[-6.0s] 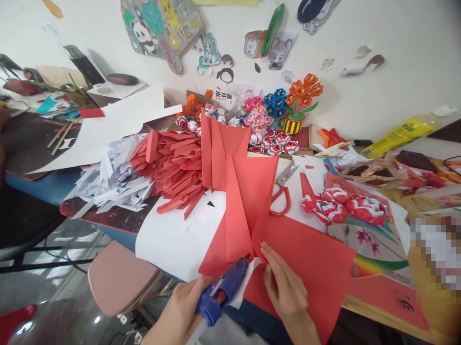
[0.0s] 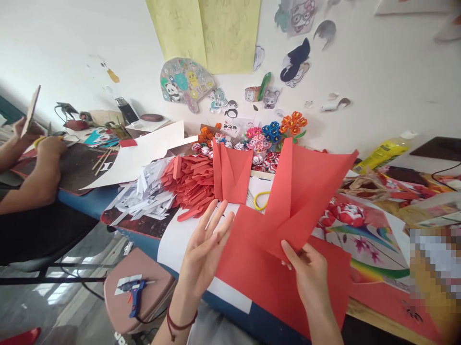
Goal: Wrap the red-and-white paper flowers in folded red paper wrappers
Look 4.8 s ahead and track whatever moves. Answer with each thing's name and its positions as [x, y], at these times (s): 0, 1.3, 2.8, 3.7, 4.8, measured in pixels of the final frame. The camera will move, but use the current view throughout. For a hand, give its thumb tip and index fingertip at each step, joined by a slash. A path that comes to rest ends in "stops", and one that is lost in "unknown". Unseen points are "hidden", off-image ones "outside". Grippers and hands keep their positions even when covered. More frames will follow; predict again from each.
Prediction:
folded red paper wrapper: [301, 199] [280, 200] stops
left hand: [217, 232]/[215, 202] [272, 253]/[310, 264] [247, 201]/[263, 189] [253, 207]/[265, 189] [253, 206]/[265, 190]
right hand: [283, 242]/[283, 245] [272, 235]/[268, 235] [273, 219]/[270, 226] [278, 220]/[274, 218] [280, 219]/[276, 217]

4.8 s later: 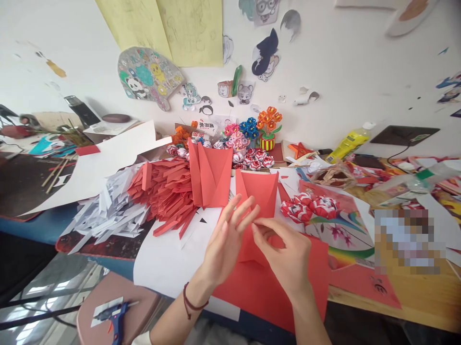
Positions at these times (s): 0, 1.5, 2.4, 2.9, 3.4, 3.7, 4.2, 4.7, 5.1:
left hand: [227, 218]/[240, 197] [231, 227]/[240, 203] [234, 230]/[241, 204] [225, 219]/[236, 198] [223, 217]/[237, 197] [224, 215]/[238, 196] [217, 213]/[238, 194] [220, 211]/[239, 194] [220, 194]/[241, 179]
right hand: [258, 227]/[254, 226] [254, 229]/[250, 230] [260, 229]/[256, 231] [256, 228]/[252, 227] [262, 226]/[255, 227] [256, 227]/[258, 225] [260, 222]/[261, 218] [251, 229]/[253, 224] [259, 212]/[255, 214]

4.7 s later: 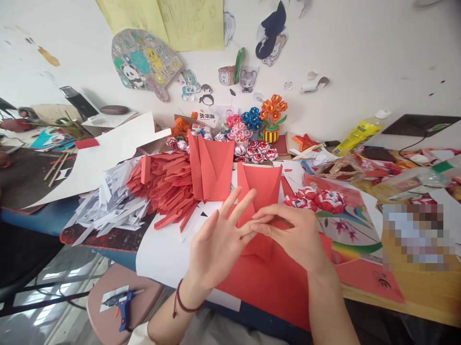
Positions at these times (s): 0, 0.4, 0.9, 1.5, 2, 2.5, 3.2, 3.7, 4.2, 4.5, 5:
folded red paper wrapper: [259, 201] [259, 201] [259, 201] [259, 201] [259, 201] [259, 201] [259, 201] [259, 201] [259, 201] [258, 212] [261, 204]
left hand: [219, 205]/[240, 187] [220, 187]/[243, 172] [227, 177]/[247, 165] [231, 176]/[249, 163] [231, 179]/[251, 166] [231, 180]/[250, 167] [233, 184]/[251, 169] [232, 187]/[249, 172] [236, 220]/[231, 228] [242, 225]/[234, 238] [242, 228]/[229, 240]
right hand: [252, 224]/[255, 219] [261, 207]/[257, 209] [259, 201]/[255, 198] [268, 199]/[259, 199] [261, 201]/[257, 203] [261, 205]/[256, 203] [264, 210]/[257, 203] [285, 179]/[282, 184] [329, 288]/[334, 257] [274, 264]/[250, 242] [267, 249]/[278, 224]

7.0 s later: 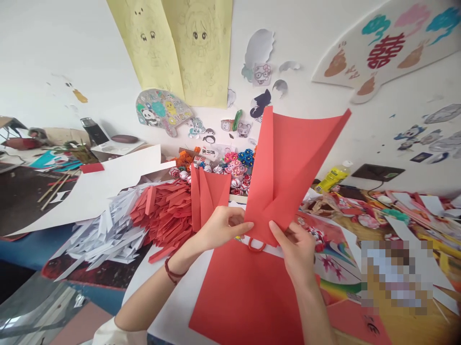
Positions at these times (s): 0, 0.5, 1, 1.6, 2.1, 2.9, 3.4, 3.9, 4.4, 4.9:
folded red paper wrapper: [283, 177] [288, 183] [295, 182] [301, 179] [287, 188] [275, 180] [268, 209] [274, 231] [300, 211] [295, 197]
left hand: [255, 223]/[246, 231] [253, 231]/[239, 240] [246, 229]/[249, 228] [244, 231]/[249, 236] [245, 238]/[247, 244] [250, 232]/[231, 239] [247, 244]/[243, 246] [236, 274]/[234, 275] [225, 252]/[235, 243] [240, 247]/[244, 249]
right hand: [271, 225]/[270, 220] [271, 232]/[272, 237] [277, 230]/[276, 228] [277, 236]/[273, 221] [278, 238]/[274, 229] [264, 231]/[263, 223] [254, 232]/[252, 226] [247, 262]/[248, 250] [258, 250]/[259, 243] [265, 237]/[265, 223]

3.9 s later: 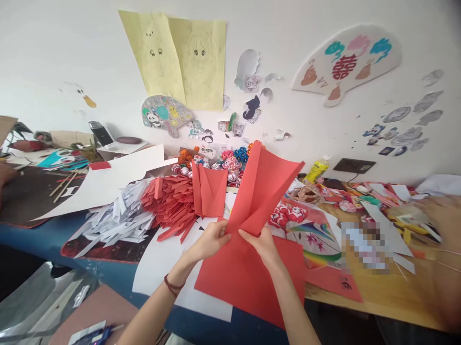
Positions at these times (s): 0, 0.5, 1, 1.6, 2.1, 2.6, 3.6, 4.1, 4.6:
folded red paper wrapper: [259, 196] [277, 179] [274, 172] [265, 176] [286, 165] [295, 162] [315, 146] [309, 152] [304, 149]
left hand: [233, 236]/[231, 238] [224, 218]/[232, 210] [235, 212]/[239, 214] [233, 209]/[236, 214] [237, 202]/[235, 209] [235, 202]/[235, 207] [238, 213]/[247, 209] [234, 215]/[244, 207] [239, 214]/[245, 208]
right hand: [241, 228]/[242, 223] [249, 215]/[251, 213] [254, 204]/[255, 198] [252, 201]/[251, 194] [254, 200]/[254, 196] [261, 201]/[263, 195] [253, 204]/[258, 195] [257, 208]/[260, 199] [257, 207]/[258, 199]

